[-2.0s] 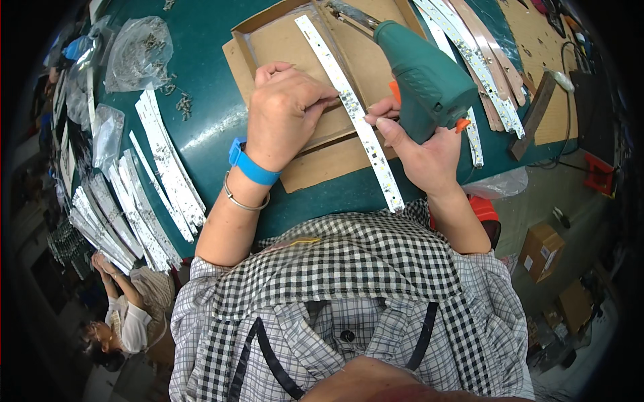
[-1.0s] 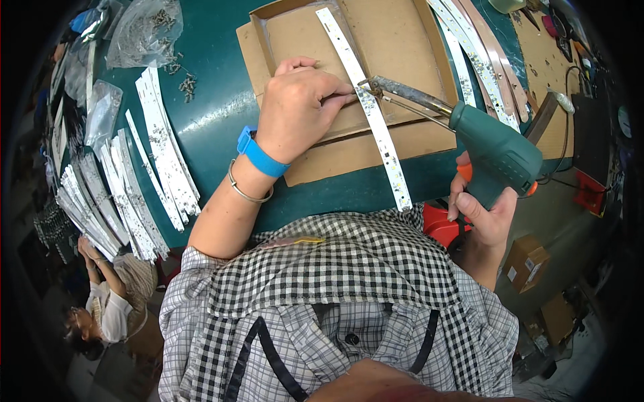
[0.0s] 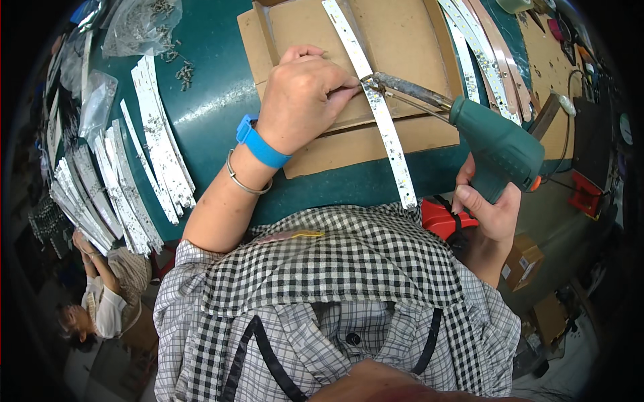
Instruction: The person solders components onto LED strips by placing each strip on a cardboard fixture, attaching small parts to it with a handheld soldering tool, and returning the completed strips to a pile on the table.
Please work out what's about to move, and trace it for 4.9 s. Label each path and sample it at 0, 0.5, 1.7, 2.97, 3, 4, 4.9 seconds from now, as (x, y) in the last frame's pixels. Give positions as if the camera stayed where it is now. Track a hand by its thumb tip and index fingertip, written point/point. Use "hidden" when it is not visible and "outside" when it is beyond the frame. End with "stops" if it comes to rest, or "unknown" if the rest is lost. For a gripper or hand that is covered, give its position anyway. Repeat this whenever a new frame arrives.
green soldering gun: (492, 140) (536, 134) (570, 123) (470, 80) (473, 80) (428, 66) (440, 69)
white LED strip: (377, 102) (377, 102) (176, 123) hidden hidden hidden hidden
white LED strip: (488, 56) (488, 56) (494, 88) (349, 87) stops
small electronic component: hidden hidden hidden (190, 87) (190, 89) (361, 125) (336, 74)
left hand: (352, 85)/(353, 80) (353, 85)/(356, 78) (211, 178)/(218, 159) (190, 92)/(183, 90) (188, 93)/(182, 91) (357, 133)/(354, 114) (327, 81)/(331, 73)
right hand: (459, 189)/(468, 152) (506, 182)/(509, 125) (508, 141)/(540, 111) (414, 120)/(436, 100) (413, 121)/(435, 98) (374, 120)/(381, 107) (389, 111)/(396, 100)

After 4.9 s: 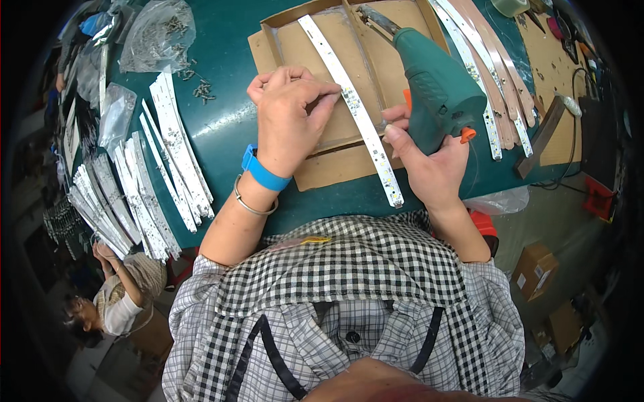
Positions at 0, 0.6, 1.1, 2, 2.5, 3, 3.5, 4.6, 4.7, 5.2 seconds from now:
green soldering gun: (438, 82) (412, 88) (413, 88) (413, 88) (411, 89) (411, 87) (481, 126) (477, 145) (478, 145) (502, 131)
right hand: (391, 126)/(397, 115) (377, 135)/(393, 102) (378, 134)/(391, 109) (379, 132)/(392, 107) (379, 132)/(392, 103) (378, 132)/(391, 105) (451, 173)/(457, 126) (439, 201)/(450, 167) (440, 201)/(452, 164) (462, 189)/(472, 135)

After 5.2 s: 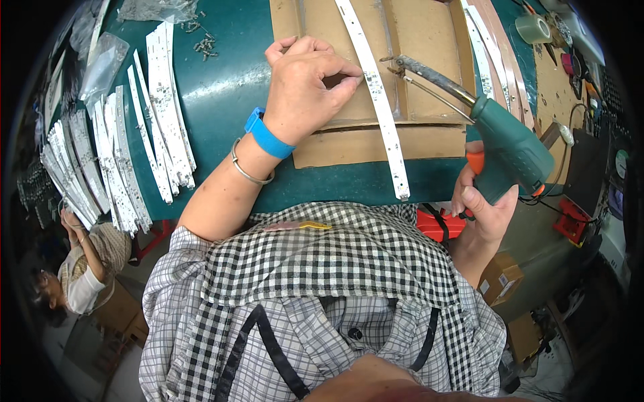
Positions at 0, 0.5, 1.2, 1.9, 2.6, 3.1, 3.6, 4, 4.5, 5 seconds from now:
green soldering gun: (509, 143) (504, 141) (535, 121) (514, 106) (538, 159) (446, 145) (425, 161) (484, 116) (460, 83) (462, 84)
white LED strip: (377, 90) (377, 90) (367, 92) (167, 109) hidden hidden hidden hidden hidden hidden
white LED strip: (486, 78) (486, 78) (486, 78) (481, 73) (451, 93) (395, 100) (374, 108) (369, 101) stops
small electronic component: hidden hidden hidden hidden hidden (216, 66) (253, 60) (369, 100) (387, 129) (392, 137)
left hand: (355, 77)/(357, 76) (353, 78)/(357, 71) (379, 171)/(395, 160) (175, 158)/(185, 151) (208, 57)/(209, 49) (212, 69)/(210, 61) (250, 65)/(249, 50) (359, 108)/(359, 100) (383, 144)/(376, 129) (382, 149)/(383, 137)
right hand: (463, 190)/(479, 141) (465, 186)/(474, 134) (496, 128)/(522, 121) (495, 121)/(527, 105) (464, 160)/(509, 134) (407, 163)/(416, 157) (391, 169)/(407, 154) (417, 144)/(439, 114) (393, 128)/(426, 77) (401, 127)/(421, 76)

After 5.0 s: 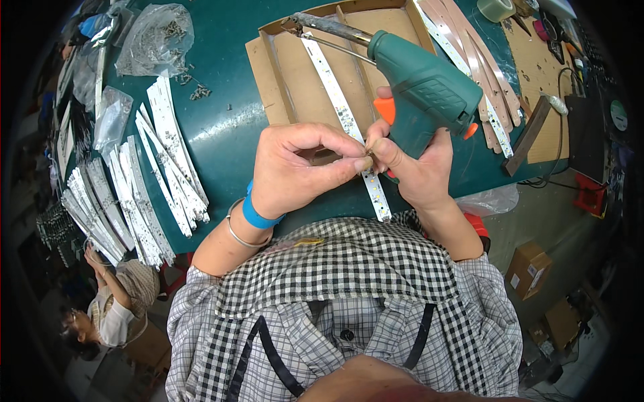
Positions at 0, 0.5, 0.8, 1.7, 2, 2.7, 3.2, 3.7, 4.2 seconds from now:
green soldering gun: (423, 85) (466, 97) (472, 114) (463, 120) (462, 120) (461, 120) (426, 122) (440, 117) (474, 150)
small electronic component: (367, 152) (333, 102) (334, 109) (336, 112) (335, 110) stops
left hand: (360, 164)/(359, 154) (324, 106)/(327, 101) (325, 111)/(328, 108) stops
right hand: (372, 141)/(385, 89) (415, 143)/(427, 96) (424, 159)/(437, 114) (421, 167)/(433, 123) (419, 167)/(432, 122) (420, 166)/(432, 122) (385, 159)/(395, 127) (393, 161)/(403, 129) (443, 200)/(450, 155)

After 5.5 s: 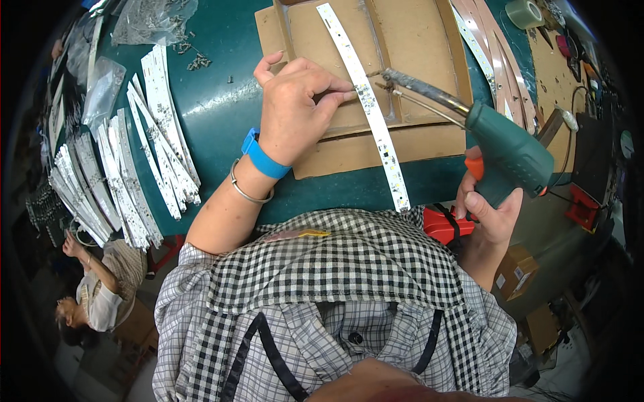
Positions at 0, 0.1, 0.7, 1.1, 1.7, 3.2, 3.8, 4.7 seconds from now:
green soldering gun: (507, 149) (500, 150) (522, 144) (577, 161) (521, 90) (442, 141) (466, 106) (430, 85)
white LED strip: (370, 104) (370, 104) (370, 104) (370, 104) (350, 102) hidden hidden hidden
white LED strip: (492, 80) (492, 80) (492, 80) (492, 80) (492, 80) (347, 86) (348, 93) (348, 93)
small electronic component: hidden hidden hidden hidden hidden (239, 77) (342, 136) (365, 144)
left hand: (342, 90)/(348, 92) (342, 90)/(348, 91) (344, 91)/(349, 91) (338, 102)/(340, 92) (375, 197)/(393, 180) (237, 78)/(226, 72) (342, 150)/(326, 132) (352, 151)/(352, 135)
right hand: (467, 195)/(478, 146) (461, 196)/(473, 148) (485, 188)/(490, 135) (525, 179)/(547, 135) (496, 102)/(530, 91) (387, 168)/(411, 132) (401, 143)/(429, 91) (379, 140)/(382, 125)

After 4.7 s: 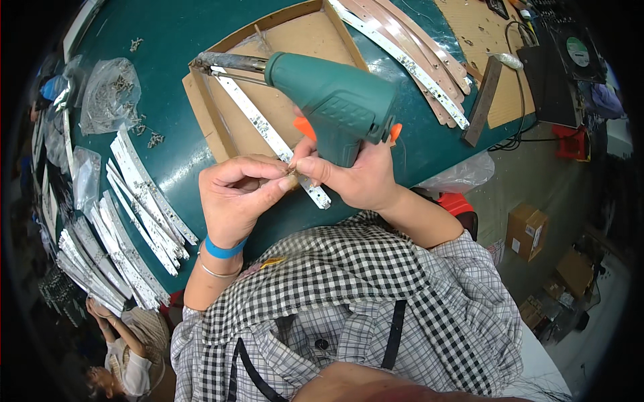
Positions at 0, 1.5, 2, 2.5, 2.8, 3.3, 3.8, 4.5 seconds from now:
green soldering gun: (330, 97) (387, 93) (379, 97) (386, 98) (403, 113) (397, 116) (401, 113) (483, 71)
small electronic component: (292, 171) (261, 122) (261, 122) (264, 123) (262, 118) (266, 119) (266, 120) hidden
left hand: (284, 181)/(279, 167) (252, 127)/(256, 123) (250, 126)/(253, 119) (255, 126)/(259, 123) (257, 123)/(257, 115) (262, 125)/(257, 118) (262, 125)/(257, 119) (285, 178)/(292, 158)
right hand: (301, 164)/(300, 150) (348, 151)/(353, 103) (343, 156)/(348, 108) (352, 159)/(354, 113) (380, 173)/(382, 123) (378, 178)/(376, 137) (380, 174)/(381, 126) (451, 97)/(475, 76)

